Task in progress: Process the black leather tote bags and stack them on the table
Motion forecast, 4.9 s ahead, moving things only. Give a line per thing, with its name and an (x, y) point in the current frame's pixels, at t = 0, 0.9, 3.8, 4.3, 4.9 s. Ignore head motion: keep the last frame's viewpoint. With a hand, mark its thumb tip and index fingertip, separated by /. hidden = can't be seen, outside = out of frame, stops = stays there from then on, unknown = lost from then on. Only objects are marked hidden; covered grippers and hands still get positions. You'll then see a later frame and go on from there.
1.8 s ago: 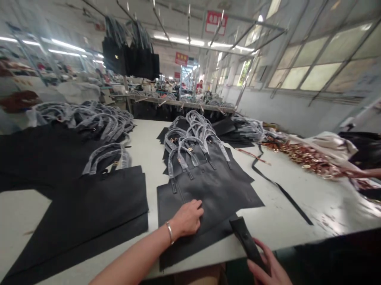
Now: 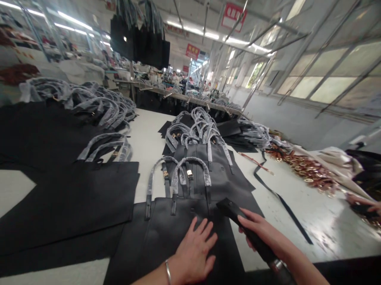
black handheld trimmer with hose: (245, 228) (226, 216) (174, 212) (164, 225) (150, 226)
black leather tote panel with wrapped handle: (199, 245) (184, 236) stops
black leather tote panel with wrapped handle: (140, 245) (122, 269) stops
left hand: (217, 264)/(220, 238) (218, 263)/(218, 238) (224, 240)/(230, 235) unknown
right hand: (236, 216)/(232, 210) (213, 206)/(212, 201) (158, 202)/(161, 202) (150, 217)/(153, 223) (138, 221)/(143, 214)

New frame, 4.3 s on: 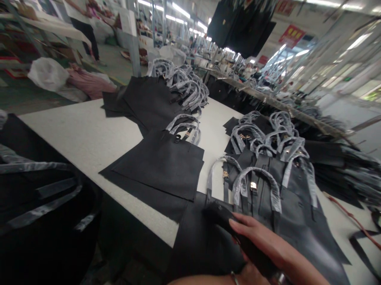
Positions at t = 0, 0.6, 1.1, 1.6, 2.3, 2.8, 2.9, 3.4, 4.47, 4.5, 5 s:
black handheld trimmer with hose: (239, 234) (226, 225) (226, 215) (278, 239) (307, 270) outside outside outside outside outside outside
black leather tote panel with wrapped handle: (262, 265) (262, 265) (262, 265) (262, 265) outside (270, 280) (266, 271) (256, 262) outside outside outside
black leather tote panel with wrapped handle: (193, 241) (193, 241) (193, 241) (193, 241) (200, 245) (200, 232) (198, 226) (196, 234) (191, 233) stops
right hand: (225, 215)/(222, 220) (220, 215)/(214, 204) (216, 202)/(212, 193) (270, 222)/(260, 206) (293, 236)/(286, 239) outside/(360, 275) outside outside outside outside outside

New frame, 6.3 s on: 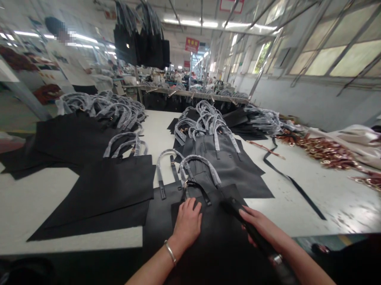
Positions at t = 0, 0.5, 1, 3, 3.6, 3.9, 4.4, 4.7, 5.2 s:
black handheld trimmer with hose: (248, 226) (240, 218) (233, 221) (224, 215) (227, 214) (233, 223) (222, 222) (222, 221) (223, 231)
black leather tote panel with wrapped handle: (211, 241) (211, 240) (211, 238) (207, 221) (210, 217) (215, 241) (211, 245) (211, 244) (212, 247)
left hand: (200, 214)/(202, 205) (200, 214)/(203, 206) (202, 217)/(202, 212) (200, 178)/(197, 174) (189, 183)/(191, 185) (198, 204)/(197, 206) (201, 206)/(202, 206) (200, 207)/(202, 209) (204, 221)/(202, 212)
right hand: (238, 209)/(235, 206) (235, 204)/(233, 199) (221, 209)/(218, 204) (225, 220)/(224, 205) (226, 220)/(228, 203) (231, 219)/(231, 206) (221, 220)/(216, 206) (221, 219)/(220, 205) (229, 238)/(224, 220)

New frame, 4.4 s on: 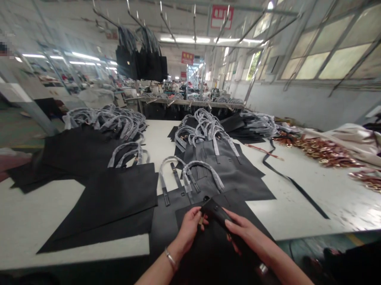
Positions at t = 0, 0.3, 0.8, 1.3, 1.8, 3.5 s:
black handheld trimmer with hose: (226, 225) (227, 224) (227, 233) (227, 239) (228, 233) (227, 232)
left hand: (205, 210)/(206, 211) (204, 212)/(206, 214) (209, 225)/(206, 216) (207, 223)/(210, 220) (209, 226)/(211, 222) unknown
right hand: (225, 222)/(219, 210) (225, 221)/(223, 209) (234, 239)/(229, 223) (226, 236)/(222, 223) (230, 232)/(226, 220) (232, 237)/(227, 222)

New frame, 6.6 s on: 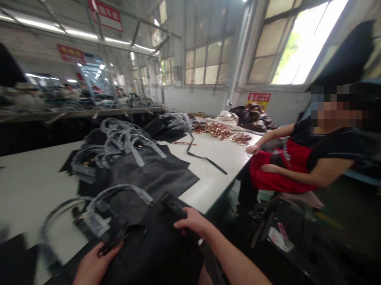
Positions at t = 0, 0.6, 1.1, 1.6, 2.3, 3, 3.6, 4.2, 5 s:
black handheld trimmer with hose: (183, 218) hidden hidden (192, 203) (195, 204) (228, 223) (228, 235) (225, 243) (214, 230)
black leather tote panel with wrapped handle: (156, 257) (163, 243) (148, 249) outside outside stops
black leather tote panel with wrapped handle: (65, 273) (65, 273) (65, 273) (65, 273) outside (126, 268) (126, 249) (128, 268) (123, 265)
left hand: (127, 239)/(119, 243) (123, 246)/(121, 236) (109, 232)/(111, 220) unknown

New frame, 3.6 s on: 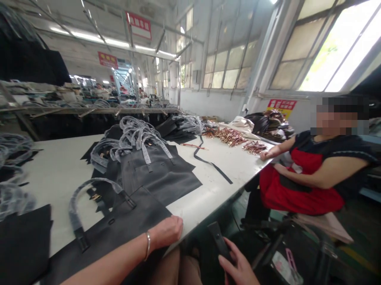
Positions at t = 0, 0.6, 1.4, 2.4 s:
black handheld trimmer with hose: (223, 250) (218, 258) (207, 242) (191, 215)
black leather tote panel with wrapped handle: (116, 241) (114, 261) (111, 256) (105, 258)
left hand: (177, 228)/(177, 229) (179, 223)/(180, 222) (178, 218)/(179, 221) (165, 226)/(166, 216)
right hand: (220, 253)/(221, 238) (216, 263)/(218, 246) (204, 249)/(206, 230) (183, 206)/(183, 206)

